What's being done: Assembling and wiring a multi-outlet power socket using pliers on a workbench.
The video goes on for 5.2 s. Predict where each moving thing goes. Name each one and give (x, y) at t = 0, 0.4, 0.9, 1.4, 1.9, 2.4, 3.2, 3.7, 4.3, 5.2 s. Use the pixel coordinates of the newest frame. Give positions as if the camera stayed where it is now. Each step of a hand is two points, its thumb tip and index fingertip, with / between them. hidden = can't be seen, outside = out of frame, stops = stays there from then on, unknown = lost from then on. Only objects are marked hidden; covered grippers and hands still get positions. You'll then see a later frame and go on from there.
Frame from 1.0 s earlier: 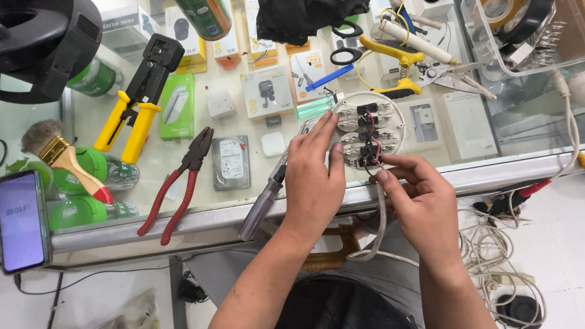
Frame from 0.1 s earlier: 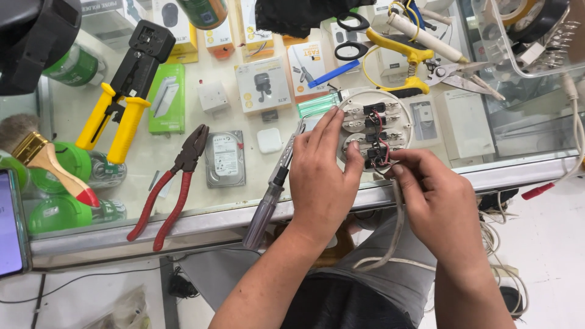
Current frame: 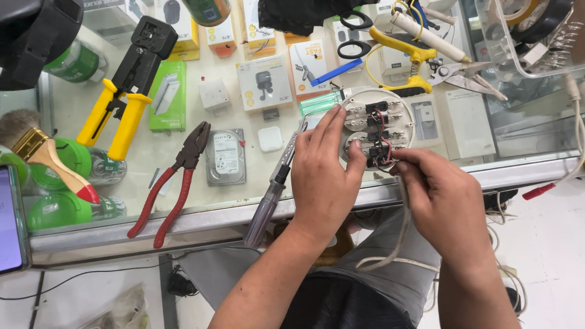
white power cable: (405, 219) (415, 228) (420, 220) (408, 217) (412, 226) (405, 226) (395, 216) (391, 212) (384, 204) (358, 205)
left hand: (353, 144)/(345, 111) (353, 144)/(343, 111) (352, 143)/(344, 111) (361, 141)/(346, 105) (362, 144)/(349, 109) (364, 146)/(352, 112) (378, 176)/(360, 194) (380, 168)/(360, 194) (406, 219)/(373, 226) (367, 225)/(355, 243)
right hand: (401, 165)/(394, 156) (399, 160)/(397, 153) (399, 154)/(416, 147) (393, 151)/(396, 161) (394, 145)/(389, 162) (399, 163)/(399, 159) (409, 161)/(389, 135) (396, 164)/(388, 135) (399, 165)/(390, 139) (372, 177)/(389, 149)

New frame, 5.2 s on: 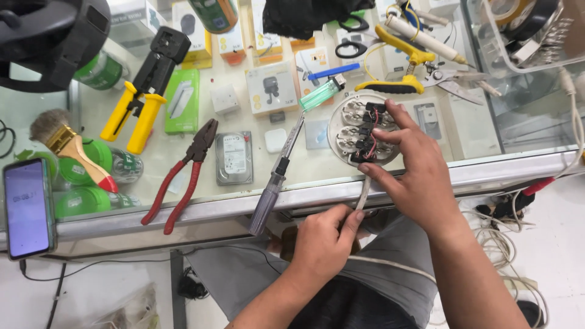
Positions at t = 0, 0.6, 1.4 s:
white power cable: (360, 205) (361, 214) (374, 209)
left hand: (360, 214)/(350, 232) (342, 235)/(342, 220) (272, 287)/(247, 297)
right hand: (362, 166)/(377, 139) (357, 174)/(368, 132) (411, 221)/(452, 207)

